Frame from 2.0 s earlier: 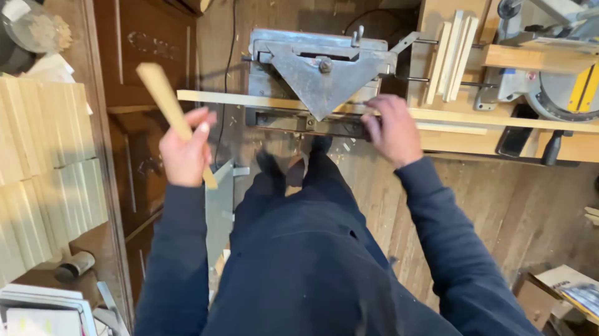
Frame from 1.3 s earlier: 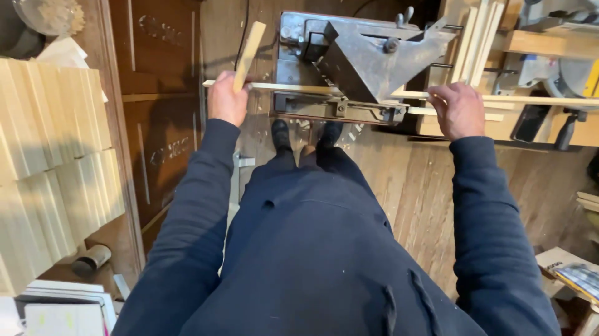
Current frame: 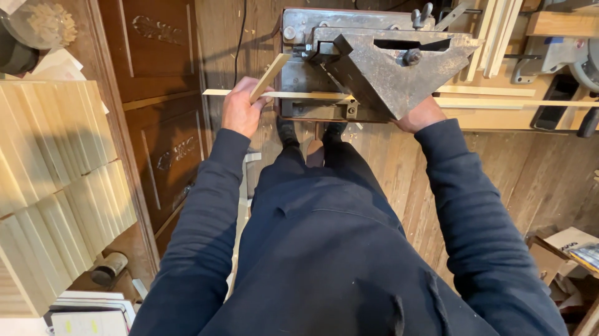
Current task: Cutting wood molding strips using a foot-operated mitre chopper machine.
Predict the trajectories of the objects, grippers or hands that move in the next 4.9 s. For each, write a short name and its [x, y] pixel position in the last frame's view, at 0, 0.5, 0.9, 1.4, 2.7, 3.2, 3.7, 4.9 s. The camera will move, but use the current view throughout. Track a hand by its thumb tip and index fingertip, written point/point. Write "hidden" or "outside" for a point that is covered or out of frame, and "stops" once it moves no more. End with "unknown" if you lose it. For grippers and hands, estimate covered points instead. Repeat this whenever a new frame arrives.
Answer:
long pale wood molding strip: [412, 101] [407, 99] [404, 99] [421, 156] [397, 112] [403, 96] [409, 99] [402, 97]
short mitred wood strip: [267, 80] [262, 80] [256, 81] [263, 134] [252, 118] [253, 94] [234, 120] [275, 82]
left hand: [266, 99]/[270, 90] [267, 99]/[267, 91] [261, 101]/[264, 92] [269, 132]/[285, 118] [251, 111]/[264, 98] [249, 97]/[261, 85] [262, 120]/[255, 89] [275, 94]/[287, 86]
right hand: [385, 103]/[380, 85] [390, 98]/[386, 84] [392, 107]/[388, 92] [379, 165]/[375, 152] [379, 119]/[380, 103] [387, 99]/[381, 79] [380, 100]/[383, 78] [382, 99]/[389, 74]

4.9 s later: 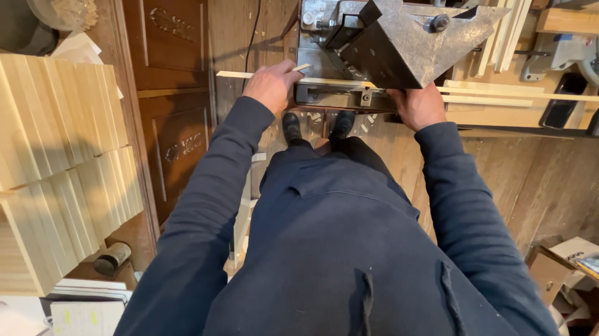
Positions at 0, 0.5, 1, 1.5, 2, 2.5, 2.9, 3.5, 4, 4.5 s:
long pale wood molding strip: [412, 88] [409, 87] [398, 86] [370, 91] [353, 89] [352, 94] [357, 98] [358, 92] [363, 93] [375, 89]
short mitred wood strip: [288, 72] [287, 69] [288, 65] [197, 45] [215, 84] [227, 73] [230, 72] [233, 74] [140, 86] [309, 78]
left hand: [287, 83]/[299, 77] [286, 78]/[295, 73] [289, 77]/[294, 73] [219, 57]/[214, 43] [225, 90]/[216, 76] [237, 82]/[231, 75] [239, 81]/[236, 75] [241, 84]/[237, 77] [154, 93]/[147, 93] [309, 67]/[308, 64]
right hand: [392, 92]/[399, 67] [391, 92]/[395, 72] [330, 114]/[331, 86] [322, 100]/[317, 80] [312, 104]/[307, 83] [311, 104]/[306, 85] [315, 105]/[312, 86] [314, 110]/[315, 84] [318, 109]/[323, 80] [333, 104]/[326, 83]

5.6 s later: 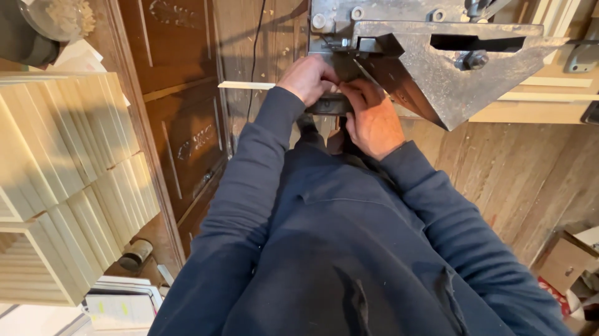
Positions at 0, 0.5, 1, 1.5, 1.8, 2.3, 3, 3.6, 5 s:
long pale wood molding strip: [407, 92] [422, 90] [432, 88] [430, 89] [430, 89] [437, 91] [441, 91] [432, 93] [429, 91]
right hand: [350, 117]/[341, 86] [418, 108]/[420, 90] [415, 98]/[419, 77] [416, 101]/[421, 83] [417, 100]/[421, 82] [422, 99]/[424, 76] [420, 102]/[420, 91] [418, 100]/[419, 84] [412, 97]/[422, 77]

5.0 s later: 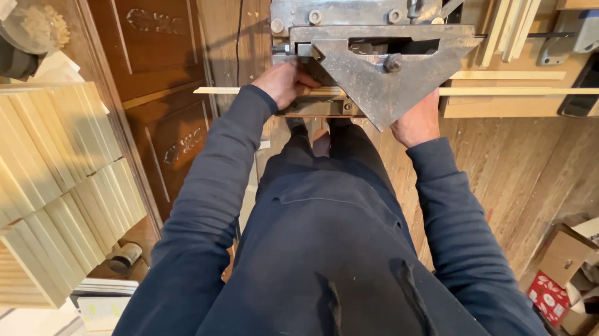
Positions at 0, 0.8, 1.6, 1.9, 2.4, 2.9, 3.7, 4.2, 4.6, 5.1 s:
long pale wood molding strip: [398, 91] [404, 90] [411, 87] [411, 86] [400, 85] [389, 89] [400, 81] [404, 80] [403, 81] [409, 83]
right hand: [380, 98]/[389, 78] [382, 100]/[391, 79] [387, 98]/[387, 85] [387, 96]/[387, 84] [381, 95]/[383, 76] [390, 104]/[393, 88] [389, 94]/[392, 75] stops

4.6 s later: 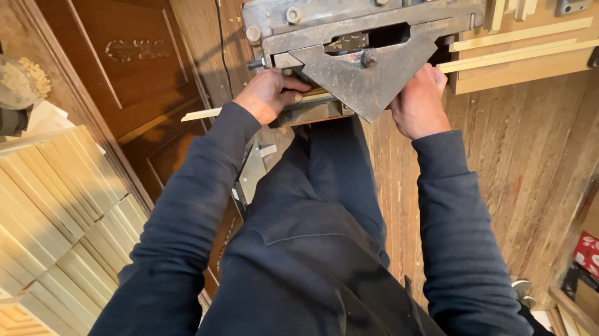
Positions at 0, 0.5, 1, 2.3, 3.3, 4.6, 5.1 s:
long pale wood molding strip: [398, 76] [405, 77] [417, 73] [386, 84] [385, 95] [410, 80] [398, 81]
left hand: [296, 98]/[304, 87] [298, 100]/[306, 89] [296, 101]/[305, 91] [293, 98]/[300, 90] [290, 110]/[297, 104] [287, 102]/[295, 95] [292, 103]/[298, 96]
right hand: [390, 91]/[385, 77] [390, 92]/[386, 78] [388, 92]/[386, 76] [382, 95]/[381, 74] [378, 107]/[379, 81] [389, 96]/[387, 80] [405, 84]/[403, 75]

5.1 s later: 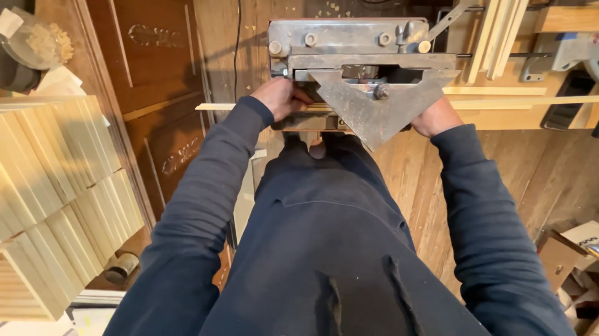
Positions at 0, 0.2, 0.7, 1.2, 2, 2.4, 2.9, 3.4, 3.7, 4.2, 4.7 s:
long pale wood molding strip: [398, 104] [399, 103] [401, 102] [398, 107] [386, 103] [390, 103] [392, 95] [396, 103] [400, 103] stops
left hand: [301, 109]/[307, 104] [302, 108]/[308, 103] [304, 107]/[308, 101] [302, 107]/[309, 103] [324, 86]/[324, 82] [326, 84]/[328, 78] [330, 78]/[329, 73] [311, 95]/[322, 94] [305, 105]/[312, 98] [309, 107]/[315, 101] [308, 106]/[315, 102]
right hand: [403, 108]/[402, 100] [403, 110]/[399, 99] [396, 101]/[400, 96] [413, 90]/[417, 85] [434, 77]/[438, 84] [435, 78]/[436, 81] [434, 72]/[435, 79] [441, 81]/[442, 86] [428, 79]/[435, 69] [430, 81]/[433, 74] [426, 114]/[430, 107]

